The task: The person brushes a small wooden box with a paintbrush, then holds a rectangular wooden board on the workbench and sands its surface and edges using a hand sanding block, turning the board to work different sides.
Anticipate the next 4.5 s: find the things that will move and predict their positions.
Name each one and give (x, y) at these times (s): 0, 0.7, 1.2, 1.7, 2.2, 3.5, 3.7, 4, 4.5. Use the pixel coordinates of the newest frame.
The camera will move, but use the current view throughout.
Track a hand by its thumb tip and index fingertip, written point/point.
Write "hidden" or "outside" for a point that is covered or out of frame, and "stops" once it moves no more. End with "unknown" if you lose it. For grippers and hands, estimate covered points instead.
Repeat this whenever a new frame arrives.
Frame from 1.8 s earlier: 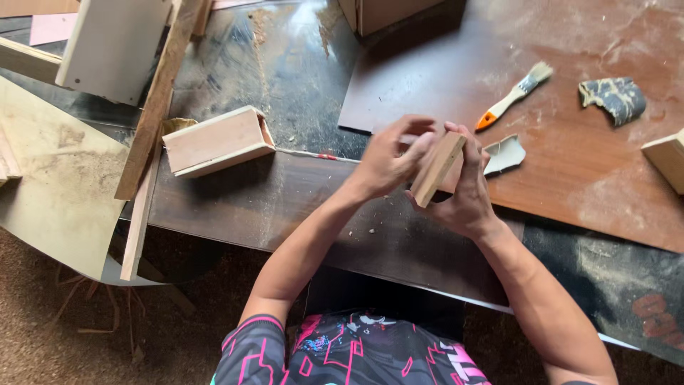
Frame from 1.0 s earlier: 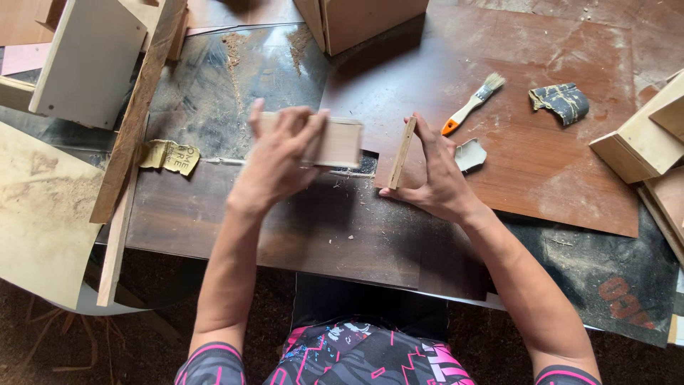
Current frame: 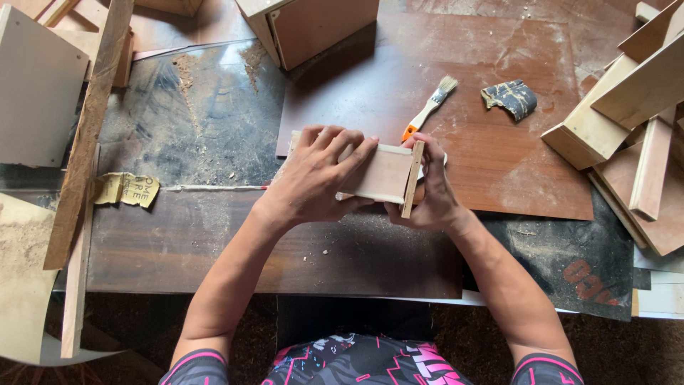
hollow rectangular wooden box: (358, 169) (368, 136) (363, 126) (358, 118) (369, 134) (421, 106) (413, 114) (410, 106) (392, 109)
small square plywood panel: (413, 179) (370, 141) (358, 121) (330, 75) (324, 104) (373, 110) (364, 109) (353, 106) (349, 145)
left hand: (362, 203)/(374, 137) (386, 182)/(375, 85) (344, 152)/(350, 76) (287, 89)/(329, 55) (305, 94)/(332, 81) (387, 137)/(373, 48) (373, 136)/(366, 55) (352, 119)/(326, 39) (357, 162)/(370, 92)
right hand: (385, 202)/(418, 135) (360, 187)/(373, 62) (367, 182)/(386, 82) (359, 173)/(387, 86) (381, 179)/(384, 91) (382, 141)/(413, 74) (384, 149)/(407, 83) (385, 142)/(404, 74) (385, 141)/(378, 90)

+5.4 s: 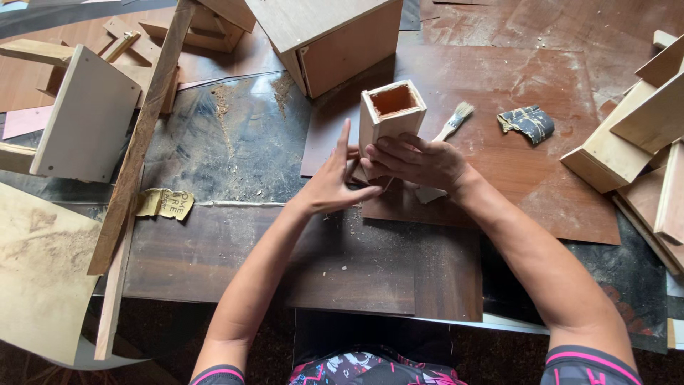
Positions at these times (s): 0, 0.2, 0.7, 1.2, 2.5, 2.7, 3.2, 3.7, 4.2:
hollow rectangular wooden box: (390, 126) (386, 126) (377, 126) (384, 122) (232, 175) (238, 179) (229, 181) stops
small square plywood panel: (371, 180) (380, 177) (374, 177) (377, 169) (197, 191) (198, 193) (188, 195) stops
black sandpaper strip with yellow back: (165, 204) (165, 204) (165, 204) (165, 204) (165, 204) (165, 204) (165, 204) (151, 198) (313, 215)
left hand: (375, 189)/(357, 112) (387, 176)/(365, 137) (395, 184)/(356, 133) (397, 175)/(365, 129) (201, 189)/(170, 184) (229, 187)/(210, 178) (175, 201)/(166, 198) (124, 198)/(124, 202) (284, 202)/(292, 212)
right hand: (379, 155)/(355, 159) (394, 149)/(388, 133) (375, 167)/(397, 94) (375, 162)/(400, 97) (223, 181)/(254, 166) (270, 190)/(288, 170) (261, 199)/(260, 186) (202, 243)/(198, 231) (295, 242)/(273, 190)

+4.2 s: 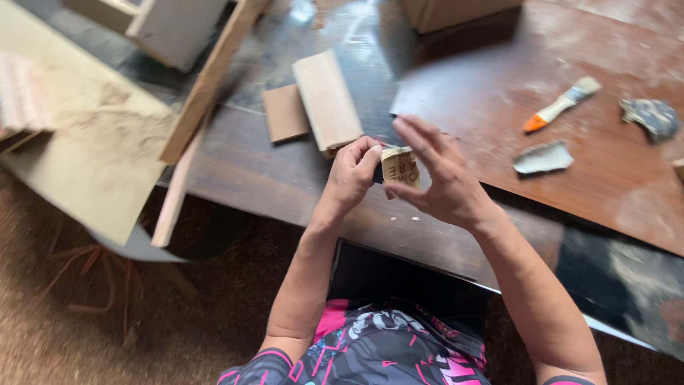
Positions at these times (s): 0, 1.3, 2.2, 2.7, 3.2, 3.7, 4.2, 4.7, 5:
black sandpaper strip with yellow back: (400, 167) (425, 126) (457, 129) (616, 233) (626, 242) (644, 239) stops
left hand: (380, 144)/(384, 157) (412, 126)/(404, 121) (446, 121)/(432, 118) (616, 219)/(617, 191) (630, 217)/(639, 186) outside outside outside outside
right hand: (389, 187)/(394, 124) (450, 108)/(444, 115) (478, 118)/(479, 104) (642, 243)/(662, 223) (678, 278)/outside outside outside outside outside

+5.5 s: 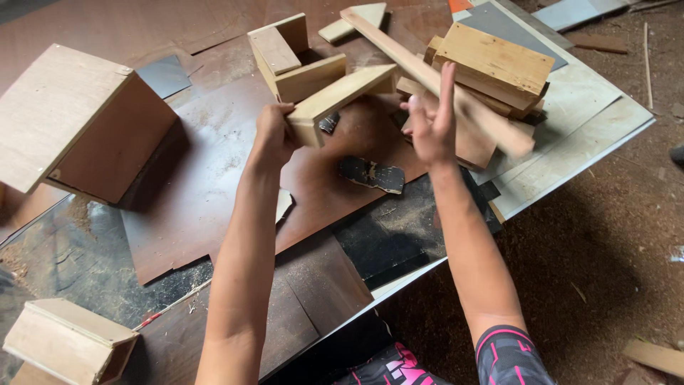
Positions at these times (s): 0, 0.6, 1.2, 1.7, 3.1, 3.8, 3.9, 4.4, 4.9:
long pale wooden strip: (433, 79) (393, 96) stops
pale yellow wooden board with end pieces: (340, 96) (246, 196) (227, 265) (235, 249) (194, 201) (235, 193) stops
small grey-white sandpaper piece: (283, 204) (283, 204) (283, 204) (233, 176) (231, 168) (216, 226) (236, 183) (245, 172) (241, 172)
paintbrush with orange-tipped handle: (251, 162) (251, 162) (251, 162) (238, 152) (213, 129) stops
left hand: (295, 91)/(304, 95) (172, 208)/(195, 204) (210, 294)/(164, 259) (213, 305)/(181, 256) (209, 249)/(127, 218) (241, 251)/(184, 220) stops
right hand: (414, 93)/(453, 55) (292, 201)/(285, 138) (311, 216)/(268, 197) (244, 175)/(231, 171) (244, 180)/(232, 168) (241, 224)/(223, 216) (253, 193)/(235, 189) (252, 189)/(240, 179) (249, 193)/(236, 183)

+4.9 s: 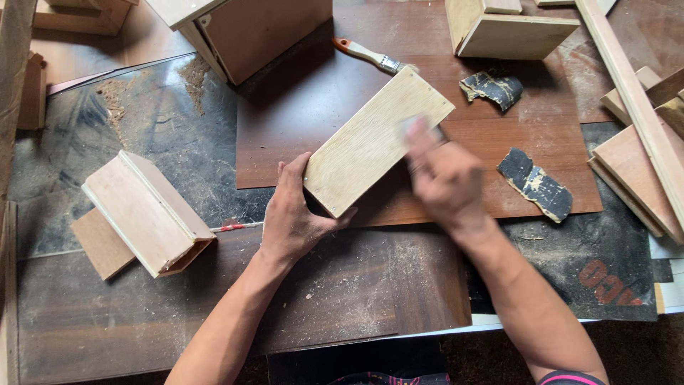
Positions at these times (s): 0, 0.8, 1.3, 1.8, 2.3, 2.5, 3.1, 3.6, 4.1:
small grey-white sandpaper piece: (409, 127) (381, 153) (409, 125) (415, 118) (377, 141) (345, 172) (428, 109) (433, 106) (439, 103)
right hand: (399, 155)/(393, 137) (389, 174)/(376, 157) (387, 170)/(390, 132) (380, 182)/(390, 126) (374, 211)/(376, 142) (354, 239)/(340, 175) (400, 163)/(407, 107) (408, 153)/(418, 100) (406, 154)/(423, 105)

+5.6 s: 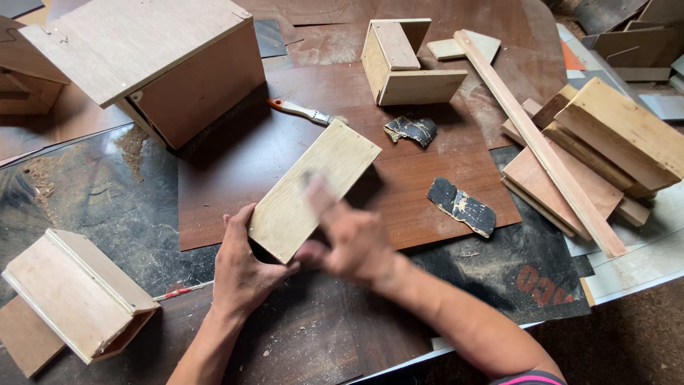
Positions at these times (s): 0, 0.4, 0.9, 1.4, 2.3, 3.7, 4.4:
small grey-white sandpaper piece: (310, 180) (347, 152) (343, 153) (326, 165) (353, 152) (355, 147) (286, 230)
right hand: (307, 249)/(308, 183) (326, 208)/(342, 147) (323, 210)/(335, 154) (313, 232)/(323, 164) (329, 200)/(342, 150) (331, 196)/(343, 151) (289, 293)/(282, 226)

